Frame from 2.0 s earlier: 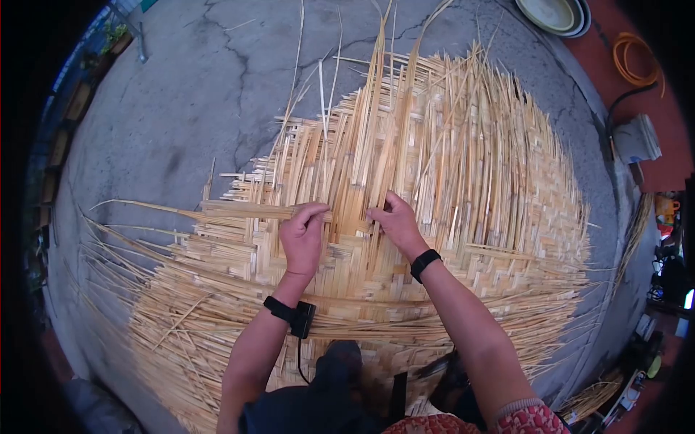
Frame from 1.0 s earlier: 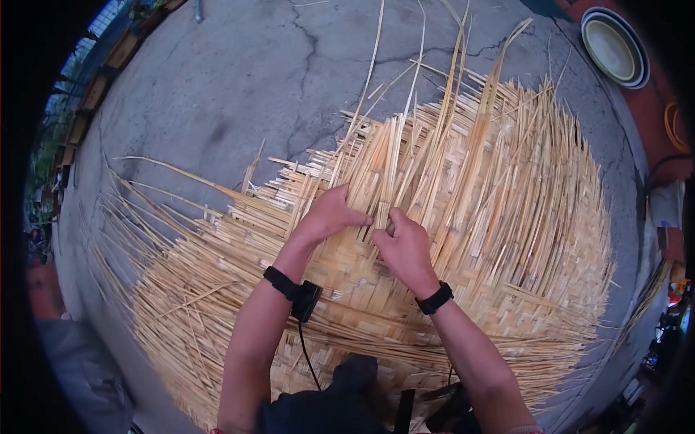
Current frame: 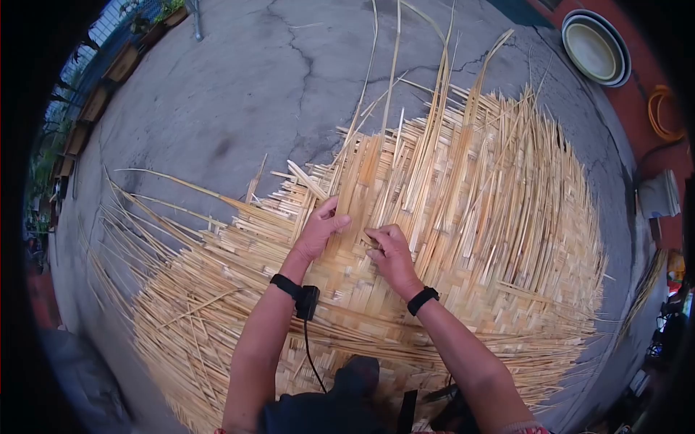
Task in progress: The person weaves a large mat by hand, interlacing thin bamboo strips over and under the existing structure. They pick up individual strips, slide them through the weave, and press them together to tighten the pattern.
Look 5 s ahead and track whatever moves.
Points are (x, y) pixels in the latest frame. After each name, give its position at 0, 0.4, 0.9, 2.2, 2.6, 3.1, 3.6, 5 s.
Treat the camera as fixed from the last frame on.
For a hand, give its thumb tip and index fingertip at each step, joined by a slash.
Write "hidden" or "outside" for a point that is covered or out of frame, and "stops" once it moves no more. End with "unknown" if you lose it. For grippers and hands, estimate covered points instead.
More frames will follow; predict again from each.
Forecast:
left hand: (351, 215)/(351, 199) (281, 220)/(281, 213) (311, 202)/(310, 203) (317, 219)/(327, 190) (317, 209)/(321, 191) (305, 206)/(309, 196) (289, 212)/(293, 207) unknown
right hand: (369, 252)/(366, 230) (360, 246)/(360, 214) (322, 246)/(321, 239) (317, 235)/(320, 231) (317, 232)/(319, 228) (334, 201)/(349, 196) (357, 235)/(363, 217) (529, 300)/(531, 296)

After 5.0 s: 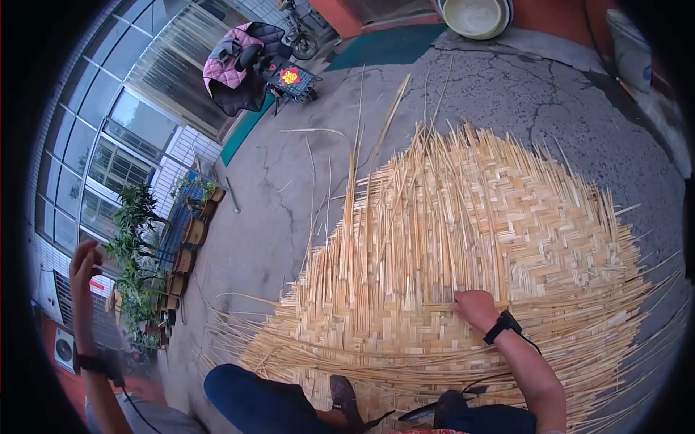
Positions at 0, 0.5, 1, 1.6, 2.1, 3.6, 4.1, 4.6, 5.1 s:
flat golden bamboo strip: (443, 307) (496, 302) (479, 272) (460, 240) (490, 295) (444, 238) (470, 262) (473, 269) (506, 298)
pale bamboo strip: hidden hidden (384, 276) (416, 274) hidden (424, 277) (426, 274) (427, 267) (442, 258)
left hand: (91, 253)/(96, 243) (457, 308)/(455, 298) (401, 285)/(412, 293) (422, 275)/(431, 281) (434, 324)/(436, 302) (439, 280)/(452, 289) (442, 280)/(454, 290) (447, 275)/(456, 283) (462, 303)/(465, 295)
right hand: (452, 309)/(459, 303) (521, 301)/(515, 292) (450, 287)/(452, 279) (431, 295)/(435, 291) (500, 285)/(497, 277) (460, 291)/(466, 287) (470, 296)/(473, 282) (467, 298)/(469, 288) (511, 295)/(506, 284)

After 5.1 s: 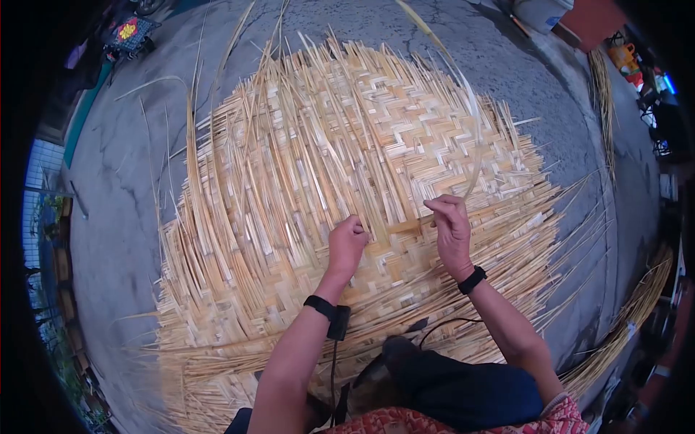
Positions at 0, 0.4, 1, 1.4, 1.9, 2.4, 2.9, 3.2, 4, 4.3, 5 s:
flat golden bamboo strip: (430, 220) (455, 218) (430, 189) (411, 170) (386, 145) (496, 213) (477, 198) (478, 195) (474, 205) hidden hidden
pale bamboo strip: (324, 190) (323, 135) (341, 154) (319, 179) (327, 160) (339, 151) (336, 142) (339, 133) (340, 131) (336, 132) (344, 132)
left hand: (365, 237)/(365, 227) (349, 187)/(335, 173) (398, 208)/(393, 230) (384, 209)/(391, 218) (388, 210)/(397, 214) (367, 208)/(363, 200) (387, 217)/(378, 204) (389, 217)/(384, 211) (390, 217)/(382, 209) (389, 219)/(382, 213) (387, 217)/(374, 198)
right hand: (434, 215)/(428, 203) (462, 214)/(455, 199) (407, 201)/(410, 189) (401, 209)/(405, 200) (406, 217)/(406, 203) (492, 225)/(491, 217) (488, 217)/(487, 203) (440, 206)/(435, 200) (429, 220)/(435, 214) stops

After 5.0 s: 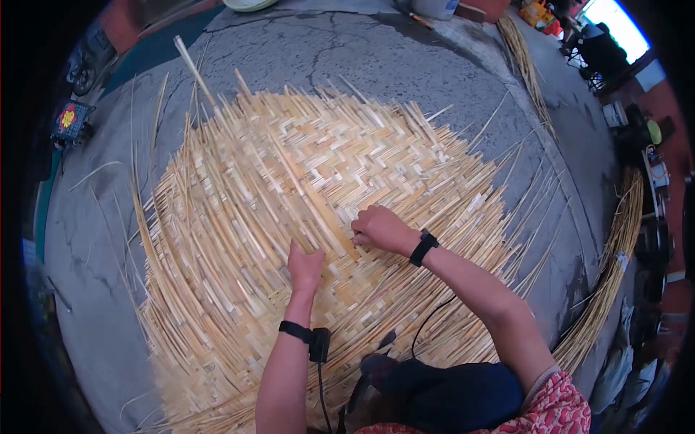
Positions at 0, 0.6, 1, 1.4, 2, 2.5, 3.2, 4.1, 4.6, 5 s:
long flexible bamboo strip: hidden hidden hidden hidden hidden hidden (306, 353) (288, 334) (284, 338) (369, 30)
left hand: (319, 250)/(305, 236) (322, 254)/(311, 238) (321, 252)/(311, 237) (321, 253)/(309, 235) (322, 301)/(306, 279) (325, 299)/(316, 277) (349, 352)/(350, 342) (244, 355)/(237, 350) (277, 345)/(278, 329) (257, 267)/(259, 264)
right hand: (357, 243)/(362, 235) (357, 243)/(361, 234) (358, 243)/(362, 234) (358, 241)/(362, 234) (356, 239)/(361, 234) (359, 244)/(360, 238) (338, 330)/(333, 327) (334, 314)/(335, 305) (314, 331)/(293, 304) (398, 168)/(382, 168)

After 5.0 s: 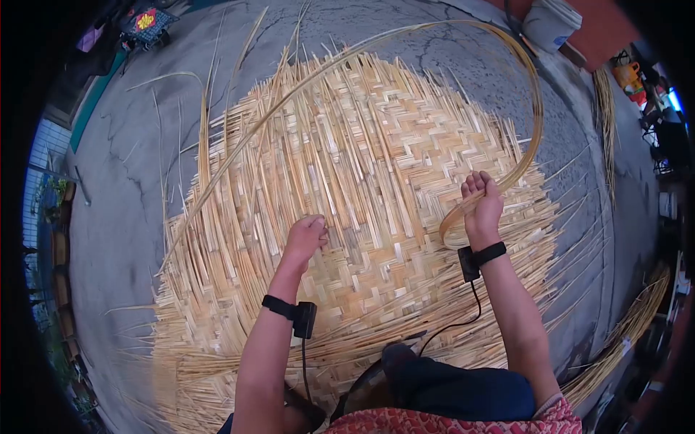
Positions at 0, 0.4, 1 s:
long flexible bamboo strip: (510, 43) (374, 121) (382, 123)
right hand: (494, 177)/(479, 171) (378, 177)/(371, 181) (380, 184)/(373, 177)

